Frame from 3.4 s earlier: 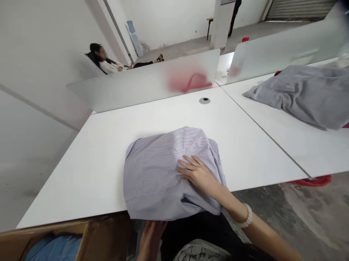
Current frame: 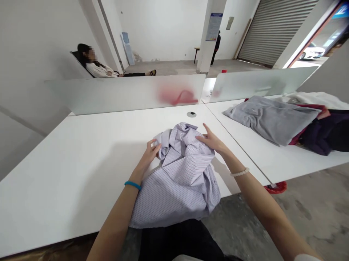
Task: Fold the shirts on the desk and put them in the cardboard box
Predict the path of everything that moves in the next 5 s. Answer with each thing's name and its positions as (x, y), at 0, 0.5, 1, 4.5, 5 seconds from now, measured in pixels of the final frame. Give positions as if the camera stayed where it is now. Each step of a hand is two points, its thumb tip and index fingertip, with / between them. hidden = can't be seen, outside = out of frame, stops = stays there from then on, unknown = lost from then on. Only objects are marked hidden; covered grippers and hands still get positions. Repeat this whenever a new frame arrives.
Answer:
lavender striped button-up shirt: (179, 178) (174, 138) (160, 130) (167, 151) (167, 153)
right hand: (198, 136)/(203, 124) (279, 51)/(298, 10) (202, 44)/(216, 16) unknown

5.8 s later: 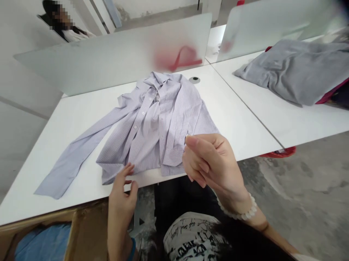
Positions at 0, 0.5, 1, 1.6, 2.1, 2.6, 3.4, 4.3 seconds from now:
lavender striped button-up shirt: (158, 127) (155, 130) (153, 131) (153, 129) (154, 130) (154, 130) (159, 137) (165, 136)
left hand: (135, 178)/(133, 165) (173, 160)/(170, 161) (177, 167)/(175, 171) (166, 164)/(171, 163) (139, 169)/(138, 162) (141, 168)/(142, 162) (148, 173)/(150, 164) (164, 202)/(167, 186)
right hand: (185, 138)/(207, 172) (185, 136)/(204, 169) (174, 135)/(184, 162) (162, 161)/(162, 164) (190, 172)/(178, 166) (235, 131)/(237, 129) (325, 109)/(343, 100) (217, 147)/(216, 144)

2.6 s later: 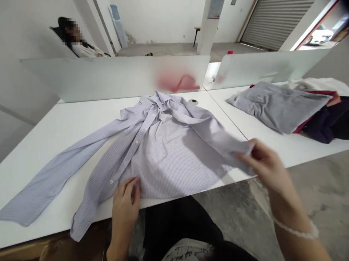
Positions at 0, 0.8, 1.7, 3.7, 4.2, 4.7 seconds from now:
lavender striped button-up shirt: (159, 146) (160, 153) (168, 152) (165, 150) (163, 146) (159, 152)
left hand: (140, 187)/(140, 180) (147, 193)/(150, 182) (168, 229)/(170, 209) unknown
right hand: (238, 153)/(238, 151) (304, 140)/(316, 134) (218, 166)/(216, 163) (151, 98)/(150, 94) (141, 108)/(144, 103) (147, 107)/(146, 102)

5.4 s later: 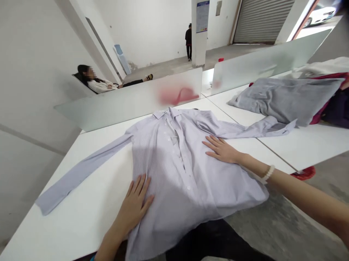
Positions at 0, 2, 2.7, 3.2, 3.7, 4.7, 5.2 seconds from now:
lavender striped button-up shirt: (183, 167) (176, 158) (178, 155) (179, 159) (182, 161) (183, 157) (184, 157)
left hand: (152, 197)/(151, 177) (168, 117)/(167, 118) (167, 117)/(169, 113) (166, 115)/(167, 120) (177, 132)/(173, 135) (210, 191)/(201, 192) (197, 192)/(208, 192)
right hand: (206, 154)/(202, 143) (200, 205)/(191, 197) unknown

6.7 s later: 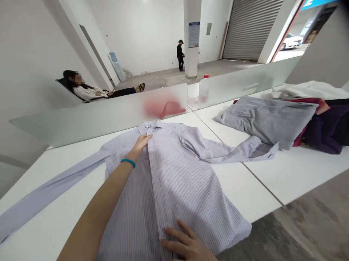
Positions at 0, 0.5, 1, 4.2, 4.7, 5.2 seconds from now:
lavender striped button-up shirt: (158, 185) (160, 182) (158, 179) (159, 196) hidden hidden
left hand: (153, 134)/(153, 138) (149, 138)/(149, 142) (150, 137)/(149, 134) (96, 227)/(100, 208) unknown
right hand: outside/(165, 260) outside/(157, 240) (179, 230)/(171, 219) (175, 154)/(175, 144) stops

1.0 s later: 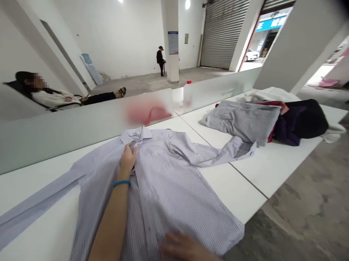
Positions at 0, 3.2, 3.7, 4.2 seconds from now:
lavender striped button-up shirt: (147, 192) (150, 213) hidden hidden
left hand: (135, 147)/(134, 144) outside/(73, 248) unknown
right hand: (177, 250)/(167, 239) (165, 162)/(164, 151) stops

